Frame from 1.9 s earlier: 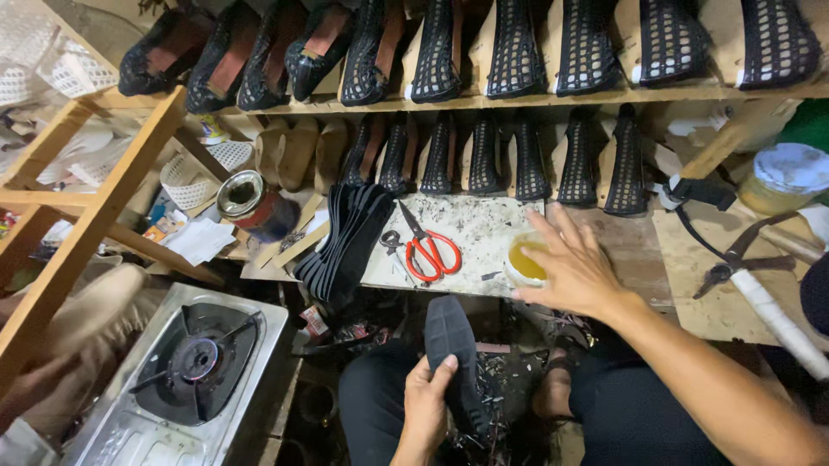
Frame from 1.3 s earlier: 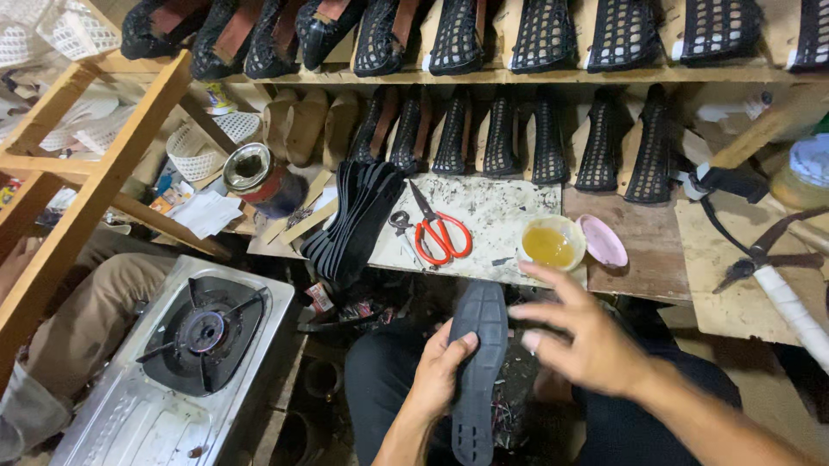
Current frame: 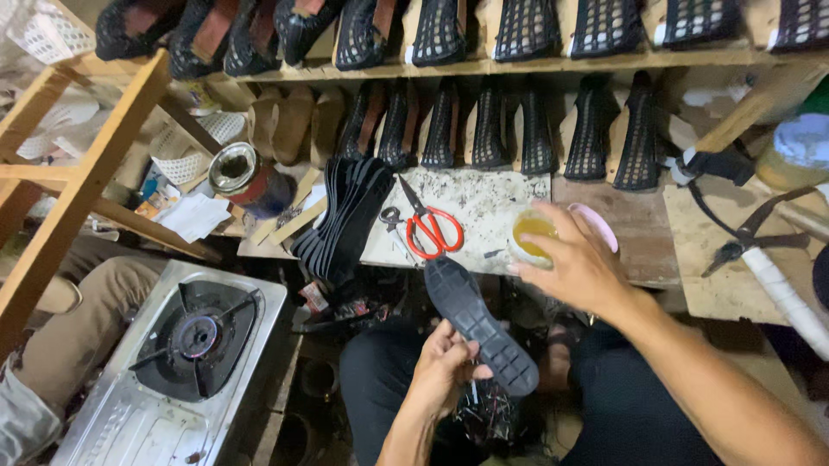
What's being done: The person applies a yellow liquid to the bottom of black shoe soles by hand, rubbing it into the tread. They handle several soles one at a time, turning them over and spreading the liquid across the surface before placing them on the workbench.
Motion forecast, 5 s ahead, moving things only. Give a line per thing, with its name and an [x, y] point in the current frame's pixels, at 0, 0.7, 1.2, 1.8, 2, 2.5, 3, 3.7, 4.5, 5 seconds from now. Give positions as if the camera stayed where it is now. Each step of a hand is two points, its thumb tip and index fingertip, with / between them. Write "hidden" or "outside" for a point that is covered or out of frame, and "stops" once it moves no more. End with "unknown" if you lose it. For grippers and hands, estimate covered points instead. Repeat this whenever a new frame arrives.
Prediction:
black rubber shoe sole: [479, 326] [487, 319] [481, 317] [461, 300] [447, 289] [505, 368] [470, 362] [498, 367] [485, 336] [477, 323]
left hand: [475, 344]/[482, 312] [491, 369]/[494, 314] [482, 357]/[486, 304] [475, 321]/[464, 282] [480, 341]/[458, 296] [498, 381]/[506, 334] [471, 364]/[476, 318] [495, 371]/[508, 318] [490, 370]/[492, 315] [477, 349]/[475, 291]
right hand: [514, 277]/[522, 236] [522, 341]/[504, 304] [519, 343]/[488, 328] [514, 364]/[484, 358] [507, 344]/[507, 293] [510, 323]/[499, 281] [536, 264]/[556, 250] [552, 309]/[517, 285] [533, 339]/[511, 317] [536, 337]/[505, 323]

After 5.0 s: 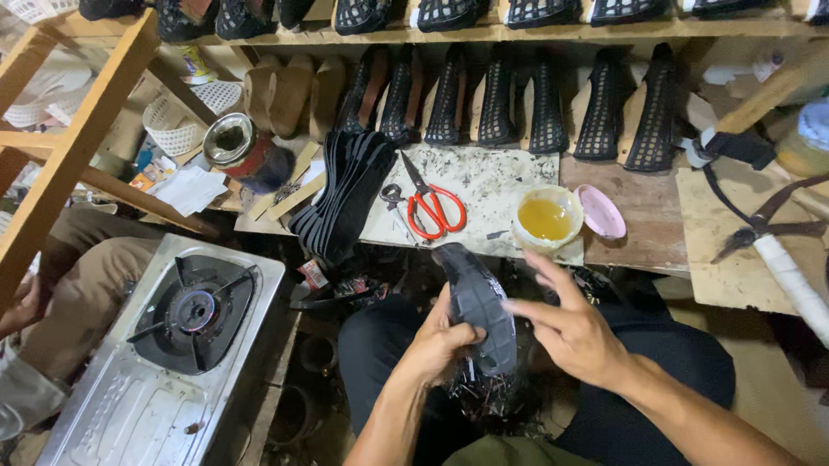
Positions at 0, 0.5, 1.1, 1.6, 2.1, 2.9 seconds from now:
black rubber shoe sole: [478, 307] [461, 281] [456, 306] [453, 348] [468, 340] [472, 329]
left hand: [477, 332]/[478, 274] [473, 310]/[463, 261] [445, 331]/[474, 294] [386, 327]/[462, 294] [396, 320]/[477, 284] [404, 301]/[479, 271]
right hand: [538, 323]/[507, 308] [535, 326]/[503, 318] [534, 315]/[531, 251] [531, 258]/[542, 220] [524, 312]/[512, 284] [478, 337]/[468, 305]

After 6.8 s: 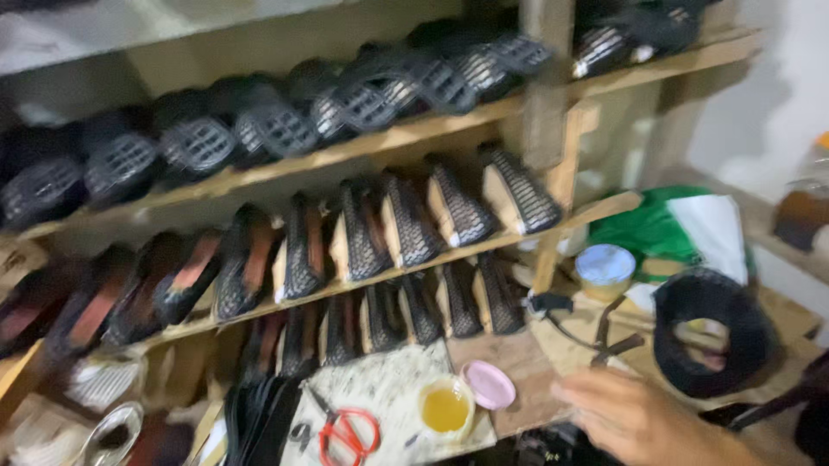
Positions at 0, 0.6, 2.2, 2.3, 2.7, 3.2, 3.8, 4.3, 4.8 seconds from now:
black rubber shoe sole: hidden hidden hidden hidden hidden [332, 409] outside outside outside
small stack of black shoe soles: hidden [229, 446] outside [339, 444] [359, 417] [327, 434] stops
left hand: [334, 461]/[332, 448] outside [319, 431]/[322, 397] [337, 406]/[340, 376] [376, 414]/[360, 388] [371, 451]/[356, 423] outside outside outside
right hand: [579, 418]/[567, 390] outside outside unknown

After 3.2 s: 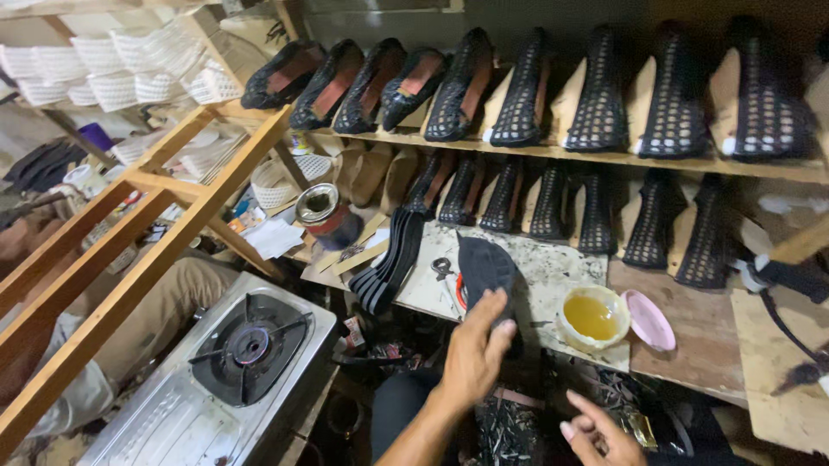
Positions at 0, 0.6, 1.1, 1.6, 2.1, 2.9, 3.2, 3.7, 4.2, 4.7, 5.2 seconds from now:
black rubber shoe sole: [490, 282] [481, 418] [476, 437] [508, 438] [516, 442] [521, 413] [521, 413] [515, 393] [499, 391] [523, 443] [505, 435]
left hand: [514, 336]/[506, 305] [478, 412]/[489, 397] [474, 422]/[483, 401] [500, 402]/[516, 392] [508, 411]/[523, 401] [520, 442]/[533, 402] [515, 441]/[529, 395] [512, 418]/[520, 375] [491, 418]/[508, 387] [486, 427]/[516, 419] [508, 428]/[513, 399]
right hand: [553, 416]/[565, 373] [532, 453]/[527, 396] [580, 362]/[589, 330] [558, 445]/[535, 403] [565, 430]/[537, 403] [563, 432]/[541, 390] [569, 431]/[547, 409] [569, 437]/[541, 422] [589, 414]/[595, 353] [568, 395]/[554, 338] [581, 366]/[590, 334]

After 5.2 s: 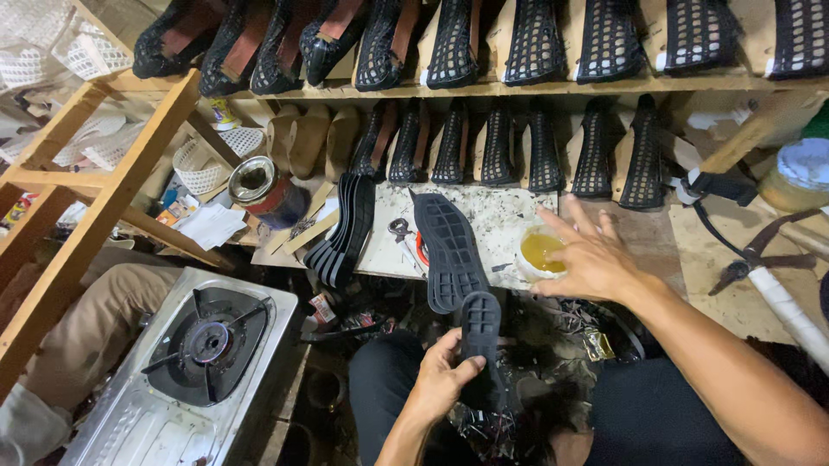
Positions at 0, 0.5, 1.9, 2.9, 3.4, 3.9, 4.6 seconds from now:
black rubber shoe sole: [481, 369] [490, 365] [476, 349] [474, 313] [448, 301] [475, 392] [468, 382]
left hand: [482, 362]/[484, 335] [485, 350]/[486, 309] [479, 378]/[484, 329] [478, 335]/[473, 292] [477, 334]/[457, 294] [425, 346]/[493, 339] [397, 347]/[483, 314]
right hand: [542, 293]/[547, 263] [525, 346]/[503, 314] [531, 323]/[519, 314] [529, 339]/[498, 332] [528, 342]/[510, 310] [513, 304]/[506, 270] [539, 350]/[515, 327]

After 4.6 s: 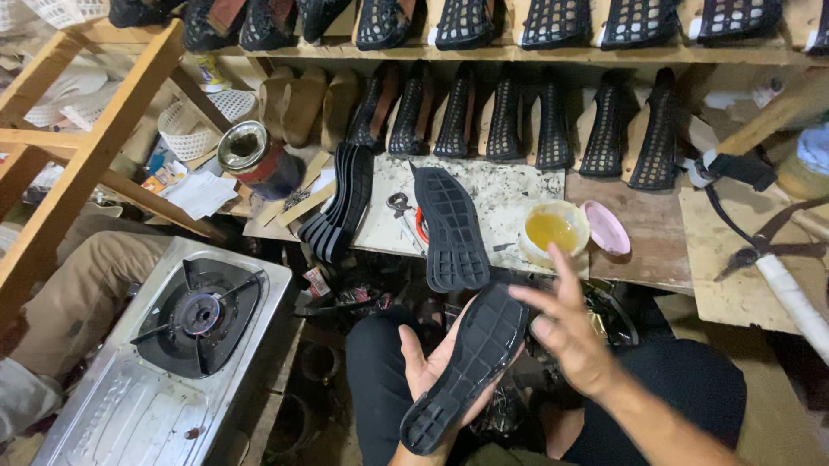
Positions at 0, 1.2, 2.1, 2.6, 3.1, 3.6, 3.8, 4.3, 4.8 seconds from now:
black rubber shoe sole: [468, 365] [473, 325] [472, 360] [533, 351] hidden hidden hidden hidden hidden
left hand: [396, 328]/[486, 296] [401, 295]/[474, 256] [403, 371]/[394, 312] [371, 361]/[353, 332] [385, 344]/[365, 316] [383, 336]/[383, 321] [394, 335]/[386, 311] [414, 298]/[390, 268] [392, 333]/[375, 294]
right hand: [542, 335]/[518, 310] [480, 383]/[466, 346] [510, 446]/[511, 383] [547, 371]/[551, 346] [551, 230]/[566, 213] [552, 241]/[560, 223] [547, 248]/[552, 229] [545, 361]/[538, 328] [510, 380]/[513, 355]

